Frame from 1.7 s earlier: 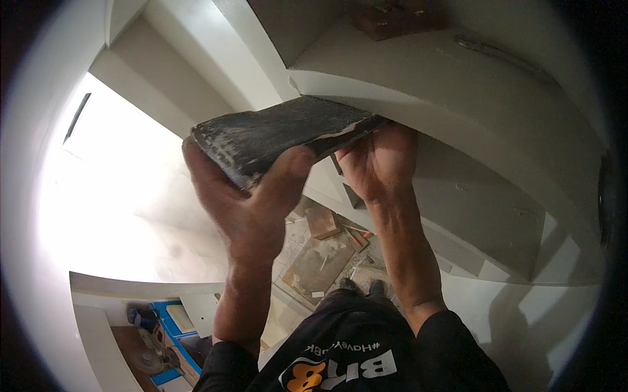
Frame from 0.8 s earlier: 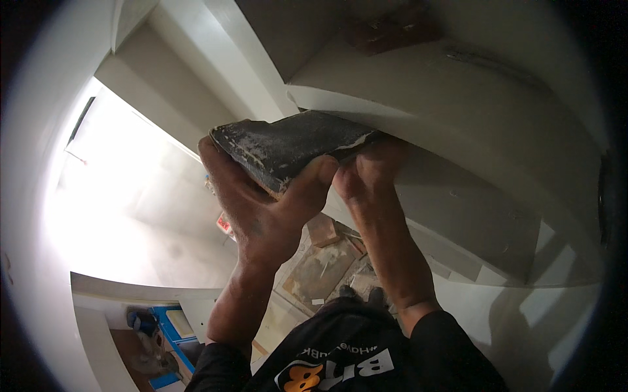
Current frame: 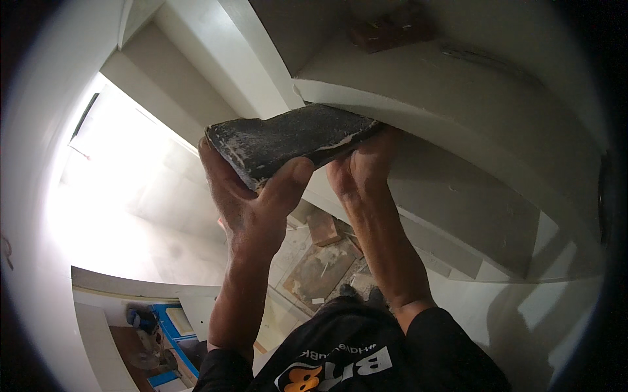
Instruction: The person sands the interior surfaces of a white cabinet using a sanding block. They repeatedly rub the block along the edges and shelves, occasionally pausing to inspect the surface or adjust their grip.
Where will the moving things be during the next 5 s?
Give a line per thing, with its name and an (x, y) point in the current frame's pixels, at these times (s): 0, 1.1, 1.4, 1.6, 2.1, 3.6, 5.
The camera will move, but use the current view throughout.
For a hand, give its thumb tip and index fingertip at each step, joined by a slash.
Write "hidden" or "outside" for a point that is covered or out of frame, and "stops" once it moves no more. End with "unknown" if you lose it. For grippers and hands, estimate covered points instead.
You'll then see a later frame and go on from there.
wooden sanding block with black sandpaper: (289, 140) (292, 146) (302, 118) (280, 134) (291, 117) (257, 219) (290, 260)
left hand: (302, 151)/(244, 130) (310, 161)/(246, 128) (312, 125)/(252, 114) (296, 146)/(237, 128) (303, 117)/(254, 104) (213, 233)/(234, 194) (295, 249)/(288, 228)
right hand: (388, 101)/(353, 85) (384, 108)/(348, 95) (382, 92)/(348, 80) (383, 99)/(348, 82) (377, 94)/(347, 82) (322, 223)/(295, 202) (339, 227)/(331, 211)

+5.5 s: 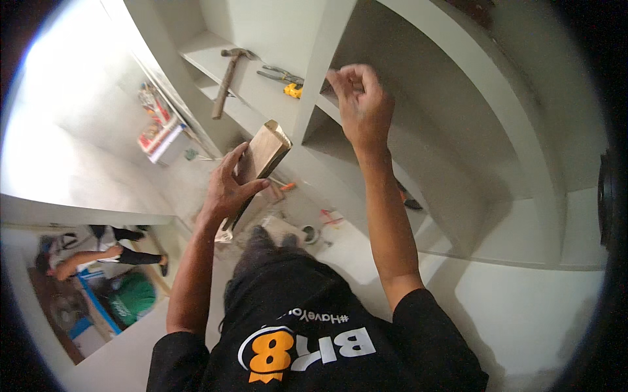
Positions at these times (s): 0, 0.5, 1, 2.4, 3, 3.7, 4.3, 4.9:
wooden sanding block with black sandpaper: (251, 178) (235, 199) (262, 133) (315, 48) (318, 50) (299, 79) (304, 98) (209, 228)
left hand: (267, 184)/(245, 146) (243, 195)/(225, 178) (282, 154)/(277, 103) (300, 62)/(338, 31) (295, 68)/(331, 36) (283, 98)/(312, 68) (287, 121)/(304, 93) (219, 241)/(196, 222)
right hand: (329, 74)/(340, 77) (391, 47)/(382, 47) (309, 124)/(338, 84) (387, 53)/(396, 49) (384, 54)/(401, 43) (363, 70)/(375, 63) (381, 85)/(392, 74) (290, 52)/(352, 32)

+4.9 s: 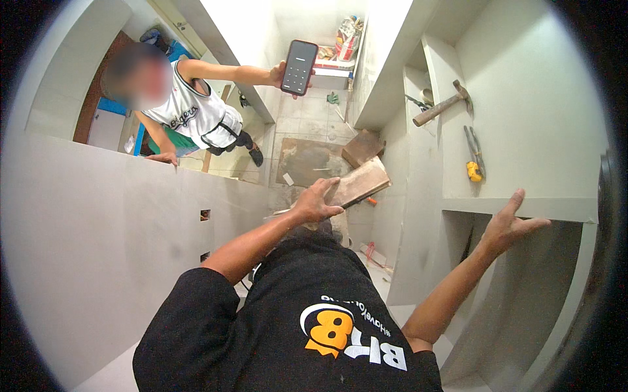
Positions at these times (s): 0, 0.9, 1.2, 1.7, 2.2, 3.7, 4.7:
wooden sanding block with black sandpaper: (341, 194) (417, 202) (411, 218) (405, 223) (399, 226) (399, 232) (426, 198)
left hand: (339, 211)/(337, 179) (391, 230)/(400, 197) (292, 106)/(273, 75) (300, 106)/(291, 78) (296, 112)/(289, 84) (296, 109)/(288, 88) (388, 252)/(411, 174)
right hand: (519, 191)/(545, 221) (438, 191)/(423, 178) (422, 204)/(416, 197) (412, 210)/(407, 203) (407, 212)/(402, 206) (408, 220)/(403, 214) (406, 202)/(417, 178)

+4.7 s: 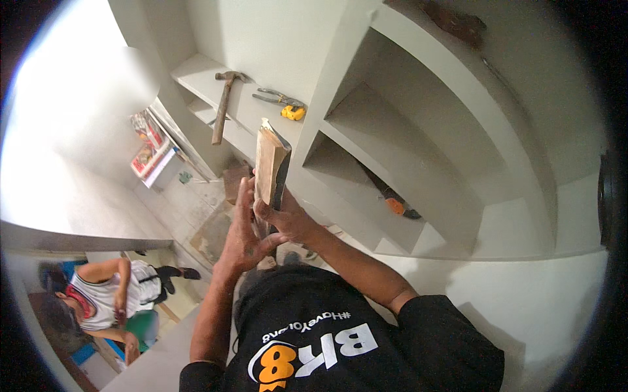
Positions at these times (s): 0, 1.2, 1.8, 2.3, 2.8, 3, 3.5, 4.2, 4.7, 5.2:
wooden sanding block with black sandpaper: (269, 181) (290, 73) (300, 71) (294, 78) (295, 77) (282, 90) (307, 77) (297, 103) (310, 83) (312, 96)
left hand: (289, 239)/(247, 181) (277, 87)/(312, 70) (300, 83)/(338, 69) (297, 96)/(323, 79) (283, 88)/(324, 73) (268, 107)/(304, 92) (296, 90)/(334, 78) (287, 112)/(316, 101) (305, 92)/(341, 77) (302, 104)/(337, 91)
right hand: (254, 204)/(254, 178) (351, 133)/(357, 120) (346, 133)/(352, 128) (344, 139)/(349, 139) (341, 138)/(345, 136) (338, 137)/(342, 134) (337, 130)/(341, 127) (336, 140)/(339, 138) (335, 145)/(339, 143) (342, 146)/(344, 144)

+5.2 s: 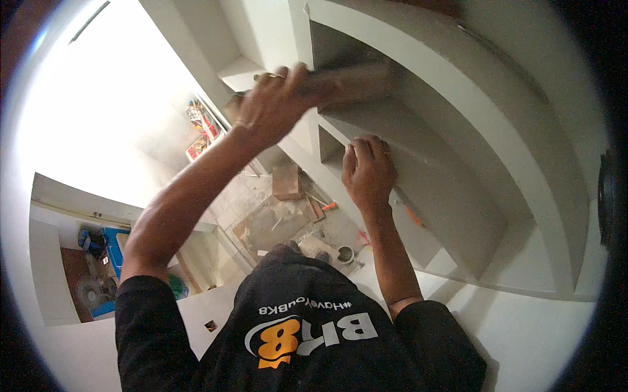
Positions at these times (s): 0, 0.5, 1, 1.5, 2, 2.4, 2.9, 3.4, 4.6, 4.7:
wooden sanding block with black sandpaper: (309, 90) (308, 100) (306, 92) (306, 105) (300, 105) (240, 168) (239, 232) (253, 226) (282, 192) (287, 188)
left hand: (302, 99)/(337, 84) (305, 112)/(336, 98) (295, 105)/(304, 80) (298, 108)/(330, 98) (300, 108)/(334, 98) (239, 199)/(239, 162) (246, 251)/(233, 225) (260, 245)/(247, 220) (272, 230)/(268, 190) (276, 226)/(275, 185)
right hand: (351, 148)/(355, 146) (353, 145)/(357, 145) (353, 143)/(357, 143) (350, 142)/(357, 141) (351, 143)/(357, 143) (347, 92)/(367, 69) (291, 178)/(302, 148) (277, 199)/(275, 163) (383, 156)/(386, 147) (384, 161)/(387, 151)

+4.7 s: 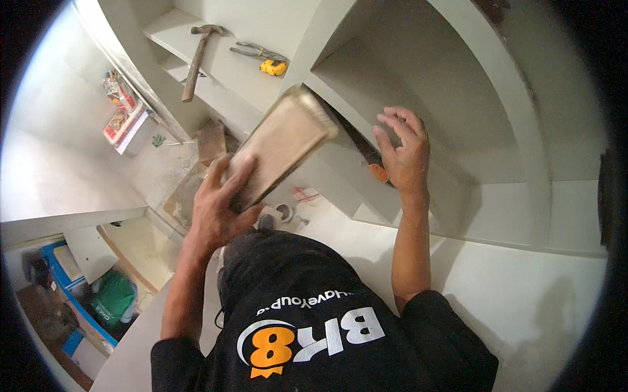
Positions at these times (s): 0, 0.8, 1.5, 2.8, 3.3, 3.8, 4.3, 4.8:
wooden sanding block with black sandpaper: (267, 159) (315, 113) (371, 163) (242, 187) (246, 196) (222, 193) (313, 99) (295, 60)
left hand: (257, 206)/(253, 157) (308, 156)/(323, 105) (351, 196)/(378, 155) (223, 221)/(238, 184) (230, 227)/(238, 192) (223, 223)/(219, 185) (295, 139)/(326, 93) (265, 76)/(313, 64)
right hand: (382, 129)/(386, 120) (461, 174)/(467, 171) (473, 197)/(476, 194) (306, 153)/(345, 122) (389, 185)/(429, 175) (293, 155)/(293, 132) (394, 129)/(394, 121) (346, 111)/(355, 94)

